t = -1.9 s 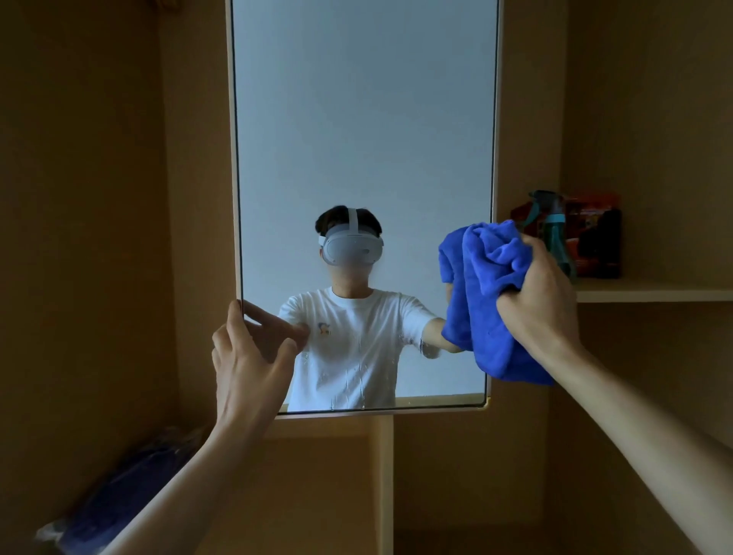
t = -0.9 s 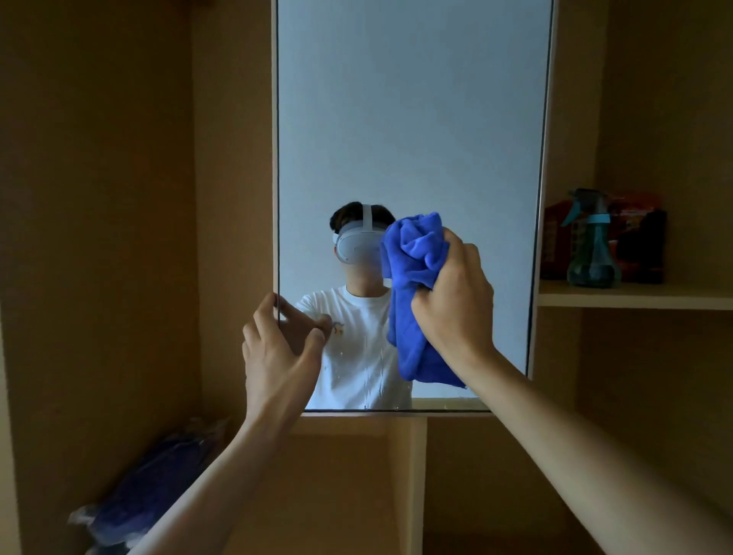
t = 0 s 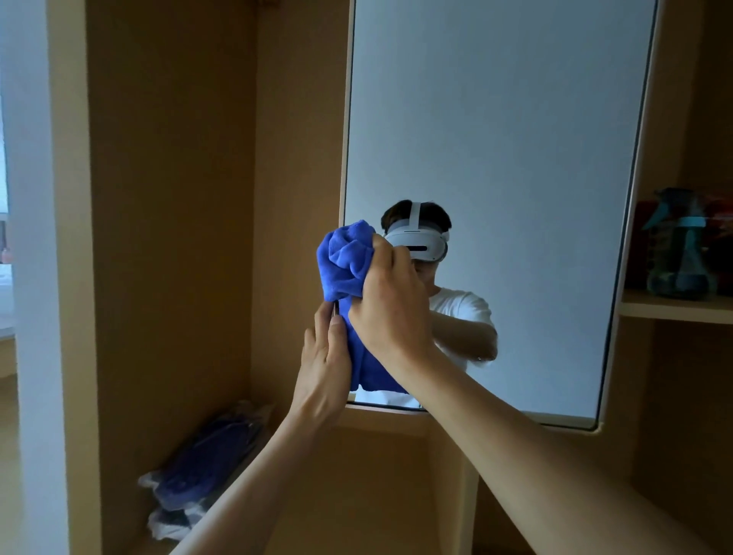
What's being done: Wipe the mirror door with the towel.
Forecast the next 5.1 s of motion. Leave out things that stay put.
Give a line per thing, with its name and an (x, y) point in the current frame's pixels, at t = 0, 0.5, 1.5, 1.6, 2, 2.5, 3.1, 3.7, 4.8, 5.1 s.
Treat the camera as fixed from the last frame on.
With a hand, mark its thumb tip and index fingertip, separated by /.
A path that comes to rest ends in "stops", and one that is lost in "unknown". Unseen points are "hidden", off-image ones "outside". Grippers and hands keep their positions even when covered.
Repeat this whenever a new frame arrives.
blue towel: (357, 295) (381, 316) (391, 415) (395, 415) (439, 326) (439, 401) (488, 341) (493, 415) (471, 424) (501, 407)
left hand: (334, 312)/(339, 289) (319, 316)/(349, 313) (314, 329)/(348, 341) (316, 329)/(347, 345) (332, 341)/(347, 339) (342, 345)/(343, 339) (362, 371)/(328, 336) (368, 373)/(329, 336) (378, 394)/(328, 346) (386, 395)/(328, 348)
right hand: (350, 294)/(375, 243) (374, 302)/(357, 284) (375, 443)/(352, 399) (383, 436)/(355, 397) (439, 322)/(404, 280) (428, 406)/(396, 370) (489, 347)/(452, 298) (478, 425)/(444, 391) (461, 438)/(426, 393) (497, 416)/(455, 377)

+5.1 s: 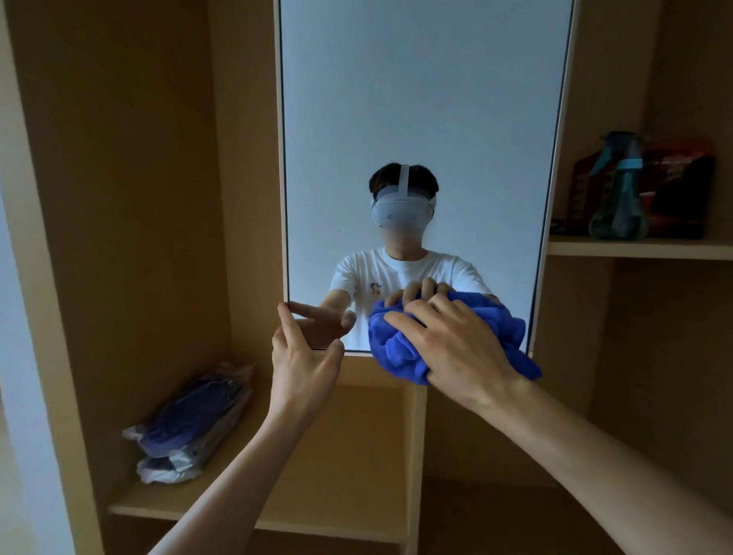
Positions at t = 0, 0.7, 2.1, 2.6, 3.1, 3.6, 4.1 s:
blue towel: (438, 343) (482, 333) (505, 355) (541, 332) (520, 334) (450, 331) (329, 333)
left hand: (336, 339)/(281, 299) (340, 338)/(280, 303) (331, 336)/(281, 303) (326, 337)/(280, 301) (323, 335)/(282, 300) (305, 332)/(286, 299) (269, 312)/(289, 301)
right hand: (434, 351)/(397, 319) (471, 332)/(442, 307) (505, 365)/(485, 317) (529, 328)/(541, 292) (517, 333)/(540, 291) (440, 326)/(465, 287) (324, 334)/(348, 293)

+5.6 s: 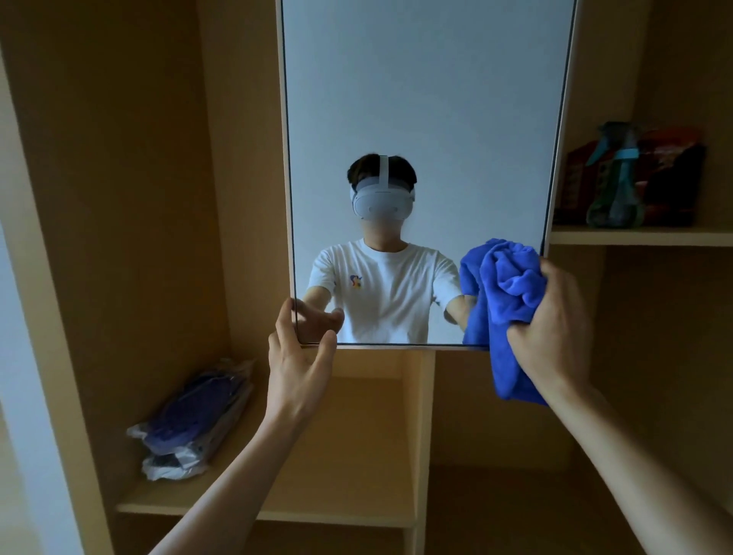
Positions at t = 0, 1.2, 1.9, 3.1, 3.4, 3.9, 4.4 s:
blue towel: (513, 315) (383, 85) outside outside outside outside outside
left hand: (330, 331)/(292, 295) (319, 113)/(276, 56) outside outside outside outside outside
right hand: (504, 281)/(515, 275) (397, 103)/(387, 39) outside outside outside outside outside

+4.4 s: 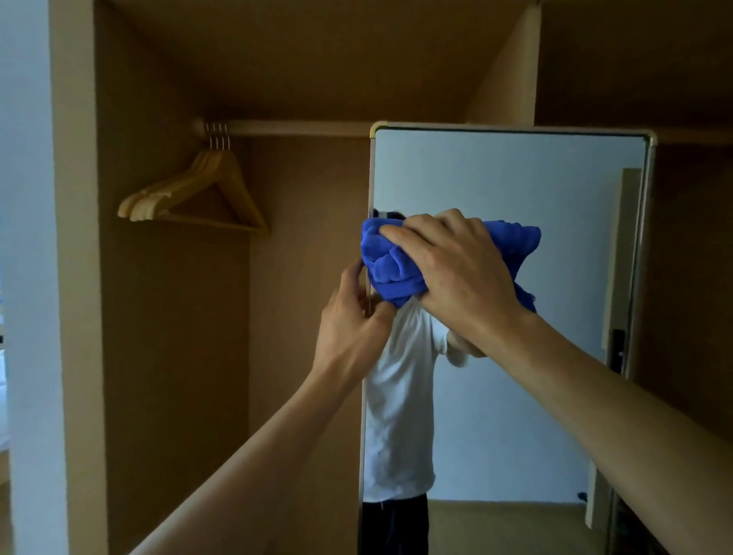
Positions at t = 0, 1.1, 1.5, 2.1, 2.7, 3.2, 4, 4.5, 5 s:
blue towel: (435, 261) (435, 444) (427, 540) outside outside outside outside outside (514, 428)
left hand: (391, 297)/(375, 257) (350, 438)/(376, 442) (339, 506)/(368, 507) outside outside outside outside outside (489, 450)/(481, 394)
right hand: (417, 270)/(394, 229) (420, 447)/(387, 405) (400, 545)/(385, 503) outside outside outside outside outside (533, 438)/(504, 393)

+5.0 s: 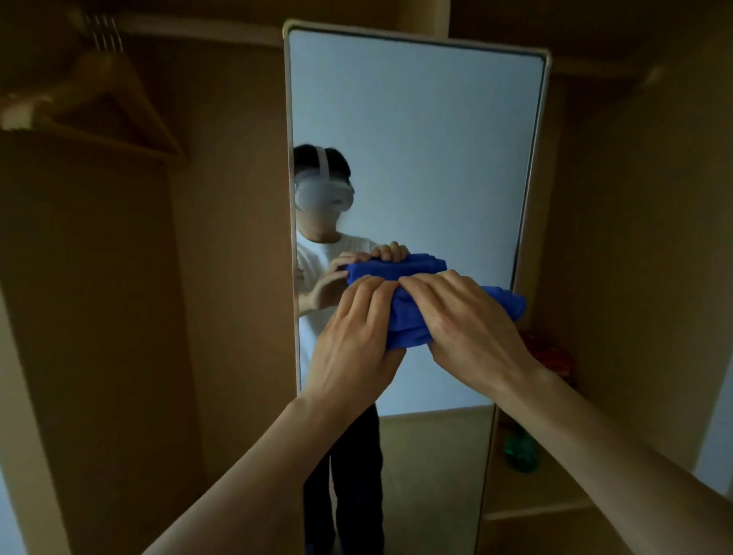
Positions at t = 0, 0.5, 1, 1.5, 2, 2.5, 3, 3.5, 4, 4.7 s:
blue towel: (421, 315) (445, 171) (450, 57) (448, 81) (440, 167) (435, 260) (430, 367) (422, 453) (418, 542) outside
left hand: (400, 332)/(394, 289) (398, 195)/(409, 147) (404, 82)/(423, 8) (410, 111)/(417, 54) (396, 200)/(410, 150) (395, 288)/(404, 246) (399, 392)/(398, 351) (394, 487)/(392, 441) outside/(391, 531) outside
right hand: (438, 324)/(414, 287) (444, 194)/(445, 145) (450, 69)/(447, 17) (447, 100)/(439, 49) (437, 190)/(434, 145) (443, 275)/(431, 239) (438, 374)/(422, 343) (429, 464)/(414, 432) (426, 547)/(411, 521) outside

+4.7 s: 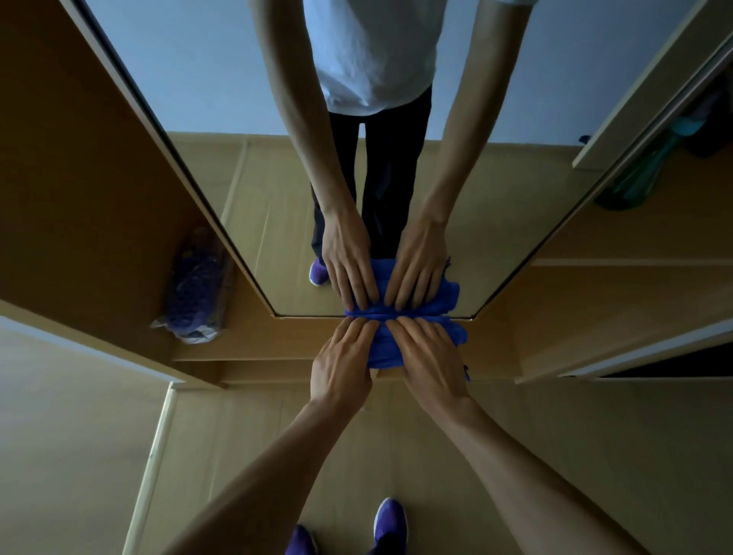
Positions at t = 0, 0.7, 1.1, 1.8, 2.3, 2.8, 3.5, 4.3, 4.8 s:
blue towel: (405, 341) (504, 271) hidden hidden hidden hidden hidden outside (559, 214)
left hand: (365, 359)/(377, 319) (452, 320)/(455, 218) unknown
right hand: (402, 353)/(394, 326) (510, 297)/(488, 220) unknown

